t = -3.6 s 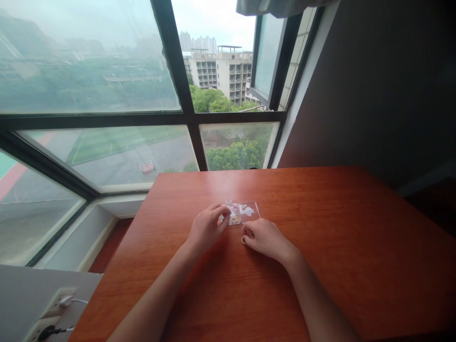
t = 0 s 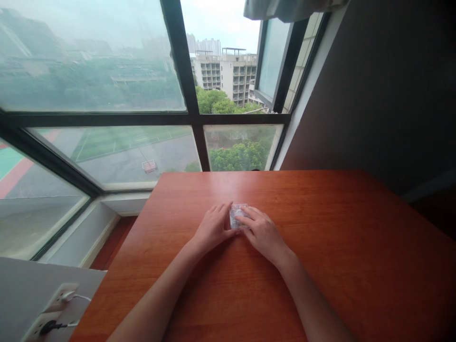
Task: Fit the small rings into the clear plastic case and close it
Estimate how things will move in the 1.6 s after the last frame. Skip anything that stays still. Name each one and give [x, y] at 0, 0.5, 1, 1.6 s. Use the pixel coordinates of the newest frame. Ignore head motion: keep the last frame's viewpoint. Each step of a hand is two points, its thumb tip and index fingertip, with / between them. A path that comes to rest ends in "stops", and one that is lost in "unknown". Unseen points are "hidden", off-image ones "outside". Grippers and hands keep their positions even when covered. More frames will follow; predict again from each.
right hand: [243, 227]/[235, 220] [244, 227]/[235, 221] [245, 228]/[238, 215] [244, 227]/[241, 210]

